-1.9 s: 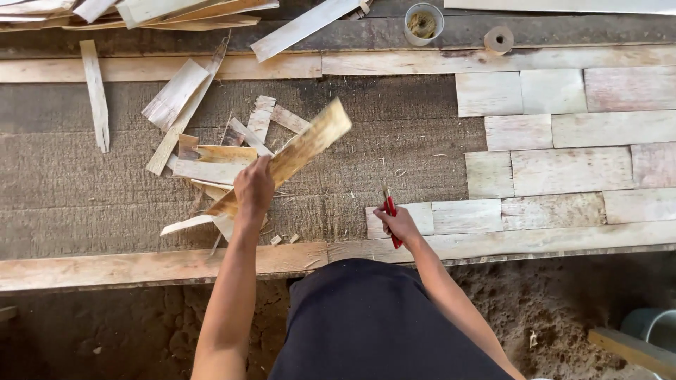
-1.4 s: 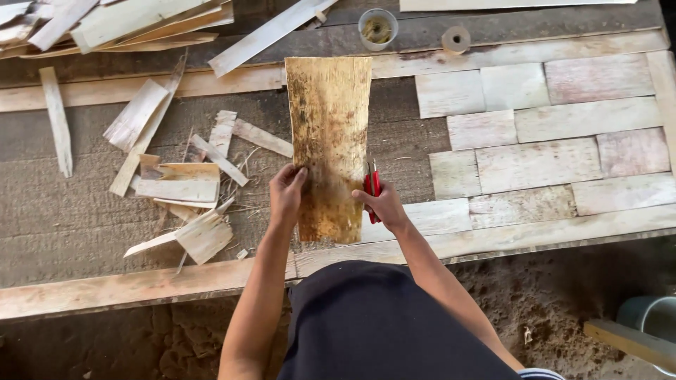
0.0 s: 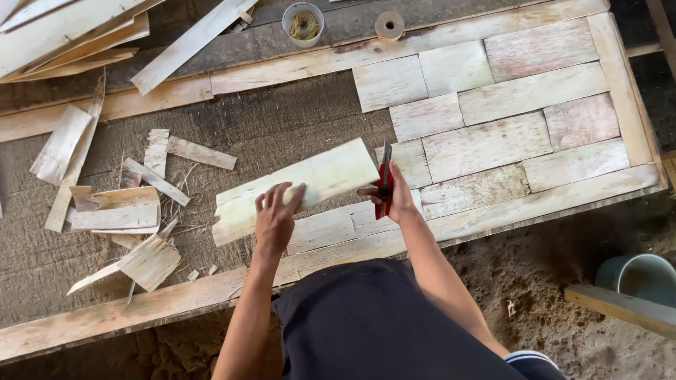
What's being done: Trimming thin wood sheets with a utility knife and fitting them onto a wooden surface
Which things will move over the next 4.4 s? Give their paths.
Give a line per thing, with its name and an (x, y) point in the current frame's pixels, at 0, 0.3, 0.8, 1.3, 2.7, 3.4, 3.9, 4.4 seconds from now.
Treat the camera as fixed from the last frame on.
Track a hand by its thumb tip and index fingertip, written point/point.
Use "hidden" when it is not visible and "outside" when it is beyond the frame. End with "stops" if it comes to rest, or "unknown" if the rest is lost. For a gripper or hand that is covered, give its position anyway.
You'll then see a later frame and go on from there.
wide pale wood sheet: (296, 190) (302, 191) (309, 188) stops
red utility knife: (384, 184) (384, 186) (387, 187) (391, 177) (393, 179) (373, 180) (316, 180) (311, 179)
left hand: (286, 206)/(304, 188) (307, 223)/(299, 187) (273, 213)/(246, 207) (279, 212)/(256, 203) (278, 218)/(260, 206) (298, 200)/(293, 181) stops
right hand: (391, 158)/(371, 172) (368, 181)/(378, 184) (369, 186)/(380, 189) (382, 183)/(383, 177) (385, 186)/(384, 182) (364, 187)/(366, 183) (309, 194)/(318, 189) (308, 191)/(318, 182)

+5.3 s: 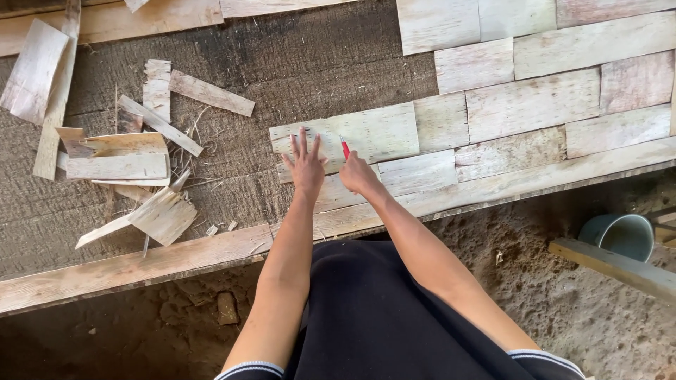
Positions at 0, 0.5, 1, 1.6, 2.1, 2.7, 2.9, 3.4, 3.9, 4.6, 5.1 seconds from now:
wide pale wood sheet: (344, 141) (344, 142) (345, 142) (343, 141) (313, 146) (306, 146) (307, 146) (308, 151) (305, 150) (304, 137) (302, 126)
red utility knife: (345, 151) (350, 176) (396, 155) (421, 130) (389, 126) (376, 133) (377, 134) (377, 131) (377, 132) (381, 116) (385, 117)
short flat wood strip: (212, 93) (212, 93) (212, 93) (212, 93) (212, 93) (212, 93) (212, 93) (212, 93) (216, 96) (275, 139) (277, 129)
narrow pale wood strip: (161, 126) (161, 126) (161, 126) (161, 126) (161, 126) (157, 124) (159, 121) (169, 114) stops
left hand: (326, 157)/(319, 134) (326, 158)/(318, 136) (321, 159)/(308, 140) (290, 182)/(281, 173) (260, 195)/(254, 188) (200, 143)/(182, 144) (202, 139)/(176, 138) (222, 121)/(214, 94) (226, 119)/(235, 99) (271, 131)/(266, 127) (271, 119)/(267, 116)
right hand: (345, 168)/(351, 161) (352, 196)/(355, 188) (390, 171)/(391, 167) (409, 147)/(416, 140) (381, 143)/(387, 133) (363, 147)/(380, 136) (363, 147)/(380, 136) (365, 145)/(383, 134) (363, 146)/(379, 135) (365, 126)/(377, 122) (367, 118)/(374, 118)

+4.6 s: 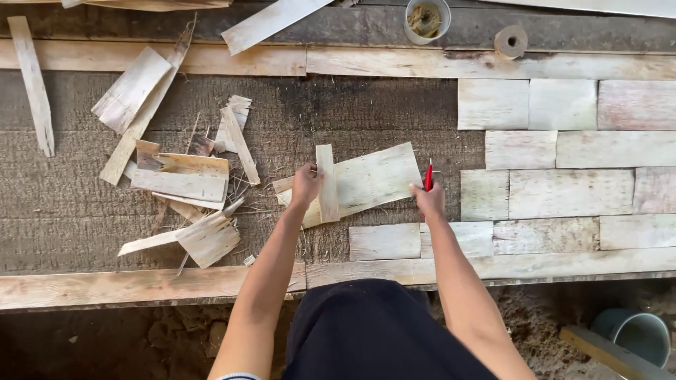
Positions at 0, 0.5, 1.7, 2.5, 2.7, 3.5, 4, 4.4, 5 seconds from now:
wide pale wood sheet: (351, 185) (354, 175) stops
red utility knife: (429, 178) (437, 181) (382, 183) (370, 188) (370, 189) (370, 190) (369, 190) (370, 190) (361, 192)
left hand: (327, 175)/(321, 170) (331, 165)/(326, 161) (333, 171)/(327, 164) (342, 182)/(340, 164) (342, 182)/(340, 163) (341, 183)/(339, 163) (343, 189)/(339, 164) (343, 188)/(339, 162) (329, 172)/(314, 155)
right hand: (413, 185)/(424, 183) (419, 179)/(425, 180) (362, 197)/(373, 200) (353, 203)/(363, 202) (352, 207)/(362, 205) (353, 208)/(360, 206) (353, 208)/(360, 207) (351, 208)/(359, 206) (344, 211)/(351, 208)

